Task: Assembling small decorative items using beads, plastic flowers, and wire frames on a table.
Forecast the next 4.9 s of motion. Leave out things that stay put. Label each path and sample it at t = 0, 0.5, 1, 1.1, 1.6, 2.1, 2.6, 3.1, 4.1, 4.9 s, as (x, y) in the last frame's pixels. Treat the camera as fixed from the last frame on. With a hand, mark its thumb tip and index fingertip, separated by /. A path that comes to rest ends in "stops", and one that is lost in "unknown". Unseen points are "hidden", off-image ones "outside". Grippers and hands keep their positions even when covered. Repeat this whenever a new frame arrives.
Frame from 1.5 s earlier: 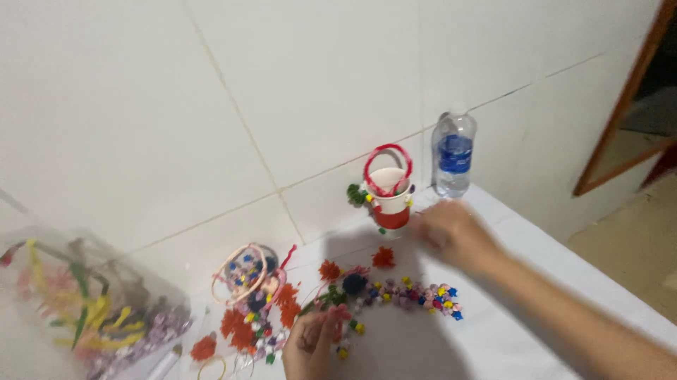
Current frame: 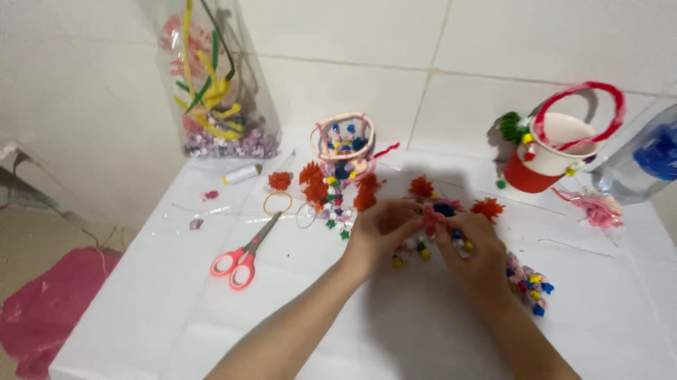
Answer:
pink pipe-cleaner flower: (433, 220) (428, 217) (428, 233) (430, 228) (425, 224) (414, 204) (414, 205) (412, 211) (408, 227) (408, 227)
green pipe-cleaner flower: (511, 127) (511, 127) (511, 127) (511, 127) (511, 127) (511, 127) (511, 127) (484, 156) (464, 182) (464, 182)
thin silver wire: (227, 212) (227, 212) (227, 212) (227, 212) (227, 212) (227, 212) (227, 212) (227, 212) (227, 212) (265, 222)
left hand: (429, 219)/(420, 206) (419, 210)/(416, 201) (418, 222)/(419, 214) (417, 219)/(419, 210) (422, 227)/(428, 220) (411, 207)/(418, 199) (411, 210)/(419, 200) (412, 216)/(413, 198) (271, 228)/(274, 217) (250, 221)/(243, 226)
right hand: (436, 221)/(439, 220) (432, 222)/(435, 215) (429, 245)/(432, 219) (431, 249)/(433, 223) (448, 247)/(458, 217) (506, 208)/(505, 200) (530, 205)/(518, 197) (489, 228)/(489, 214) (442, 258)/(440, 245) (441, 255)/(438, 245)

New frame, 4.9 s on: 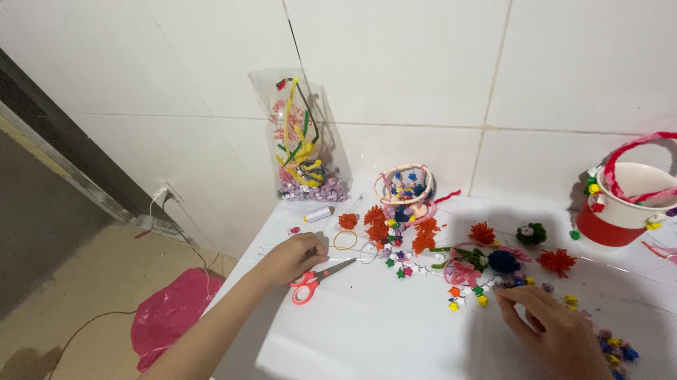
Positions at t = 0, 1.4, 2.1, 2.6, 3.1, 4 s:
thin silver wire: (336, 259) (339, 219) (447, 251) (451, 247) (445, 230) (425, 234)
left hand: (324, 257)/(318, 261) (263, 187)/(268, 182) (277, 224)/(275, 208) (294, 236)/(300, 233) (423, 263)/(433, 245) (385, 227)/(394, 227)
right hand: (506, 308)/(502, 297) (504, 308)/(508, 279) (523, 301)/(519, 279) (523, 296)/(522, 276) (525, 298)/(522, 279) (527, 304)/(526, 286)

